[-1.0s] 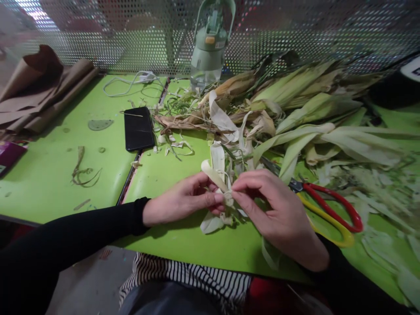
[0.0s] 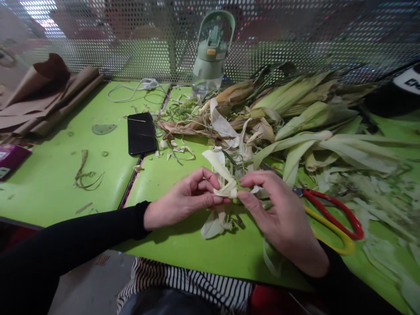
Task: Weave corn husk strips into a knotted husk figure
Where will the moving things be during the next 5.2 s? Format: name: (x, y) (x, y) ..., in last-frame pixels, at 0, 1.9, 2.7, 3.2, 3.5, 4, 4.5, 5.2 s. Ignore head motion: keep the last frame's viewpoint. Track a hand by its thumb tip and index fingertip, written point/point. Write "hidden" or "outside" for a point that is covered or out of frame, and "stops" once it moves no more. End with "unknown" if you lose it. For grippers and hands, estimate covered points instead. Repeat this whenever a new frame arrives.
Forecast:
knotted pale corn husk strips: (228, 189) (216, 186) (218, 192) (216, 186) (220, 192) (216, 199) (214, 193) (223, 197)
left hand: (227, 195)/(217, 188) (223, 189)/(219, 191) (214, 178)/(225, 197) (229, 200)/(229, 200) (226, 197)/(224, 204) (216, 192)/(229, 206) (222, 199)/(214, 190) (229, 212)/(223, 222)
right hand: (236, 190)/(239, 189) (248, 294)/(230, 286) (242, 171)/(236, 168) (233, 186)/(219, 179) (221, 187)/(218, 180) (233, 177)/(240, 173) (215, 199)/(218, 213) (221, 191)/(221, 197)

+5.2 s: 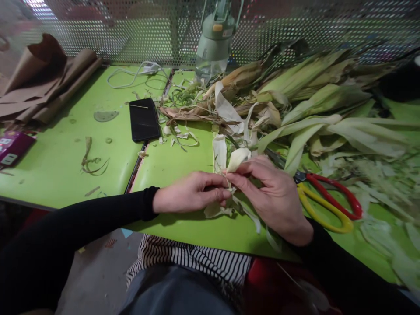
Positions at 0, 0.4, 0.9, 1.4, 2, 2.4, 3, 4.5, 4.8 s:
knotted pale corn husk strips: (229, 179) (225, 180) (228, 186) (225, 172) (225, 168) (225, 172) (228, 172) (227, 172) (223, 164)
left hand: (234, 193)/(228, 203) (238, 181)/(227, 199) (232, 188)/(233, 202) (222, 172)/(235, 173) (227, 164)/(235, 161) (224, 174)/(223, 180) (227, 175)/(236, 177) (230, 169)/(230, 171) (225, 162)/(230, 168)
right hand: (227, 173)/(227, 179) (226, 172)/(227, 177) (234, 171)/(243, 185) (225, 177)/(227, 185) (216, 181)/(220, 197) (223, 187)/(232, 206) (214, 203)/(221, 211) (248, 161)/(245, 152) (223, 189)/(208, 185)

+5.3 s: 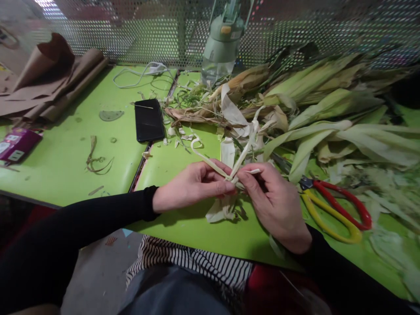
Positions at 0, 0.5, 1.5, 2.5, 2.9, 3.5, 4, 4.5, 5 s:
knotted pale corn husk strips: (232, 179) (231, 181) (222, 184) (222, 197) (232, 190) (226, 192) (230, 189) (232, 187) (230, 184)
left hand: (236, 183)/(232, 175) (226, 190)/(227, 188) (235, 203)/(223, 196) (227, 196)/(223, 206) (243, 191)/(233, 207) (230, 185)/(228, 199) (229, 197)/(240, 195) (237, 195)/(239, 195) (232, 190)/(236, 184)
right hand: (240, 172)/(238, 173) (228, 187)/(230, 187) (229, 186)/(221, 182) (231, 193)/(218, 187) (244, 188)/(225, 174) (232, 196)/(224, 195) (236, 184)/(231, 183) stops

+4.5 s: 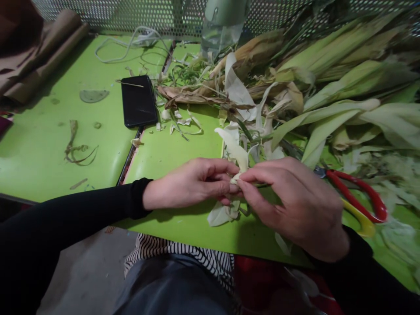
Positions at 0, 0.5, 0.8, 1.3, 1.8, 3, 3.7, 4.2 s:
knotted pale corn husk strips: (237, 179) (235, 175) (236, 176) (232, 173) (233, 175) (240, 154) (231, 169) (242, 181)
left hand: (243, 187)/(246, 188) (237, 182)/(242, 175) (237, 184)/(241, 178) (233, 186)/(235, 176) (230, 186)/(233, 181) (246, 165)/(244, 153) (244, 181)/(235, 172) (251, 185)/(240, 189)
right hand: (241, 178)/(239, 178) (243, 177)/(238, 175) (241, 175)/(241, 176) (240, 180)/(231, 175) (242, 175)/(239, 175) (222, 192)/(232, 212) (253, 161)/(251, 163) (253, 156)/(252, 169)

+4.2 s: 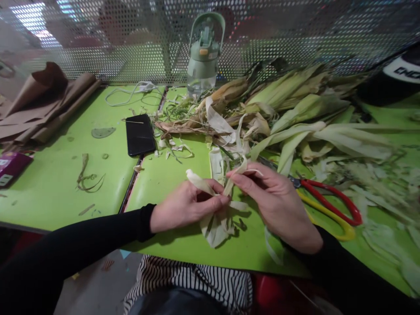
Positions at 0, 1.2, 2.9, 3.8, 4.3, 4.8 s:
knotted pale corn husk strips: (224, 196) (220, 176) (222, 193) (228, 198) (230, 204) (211, 170)
left hand: (231, 198)/(226, 203) (220, 171)/(220, 170) (231, 207)/(225, 200) (234, 201)/(232, 212) (234, 208)/(245, 215) (213, 173)/(225, 171)
right hand: (229, 175)/(231, 185) (224, 189)/(224, 196) (222, 181)/(223, 188) (228, 182)/(231, 188) (236, 174)/(240, 179) (230, 176)/(227, 184)

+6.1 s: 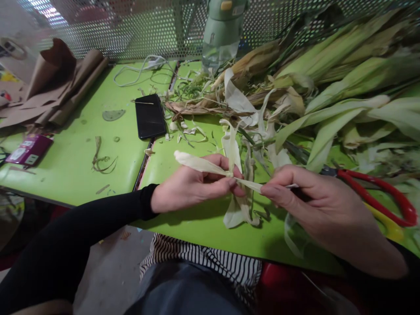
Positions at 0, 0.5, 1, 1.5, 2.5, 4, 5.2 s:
knotted pale corn husk strips: (232, 177) (239, 179) (241, 179) (244, 178) (240, 164) (227, 165) (232, 167)
left hand: (242, 180)/(237, 180) (246, 175)/(253, 196) (249, 185)/(240, 175) (235, 183)/(236, 180) (242, 164)/(234, 164) (249, 182)/(233, 178) (242, 173)/(234, 179)
right hand: (257, 183)/(272, 202) (241, 170)/(229, 168) (242, 174)/(239, 172) (248, 185)/(242, 181) (254, 165)/(256, 158) (235, 175)/(229, 168) (240, 166)/(243, 157)

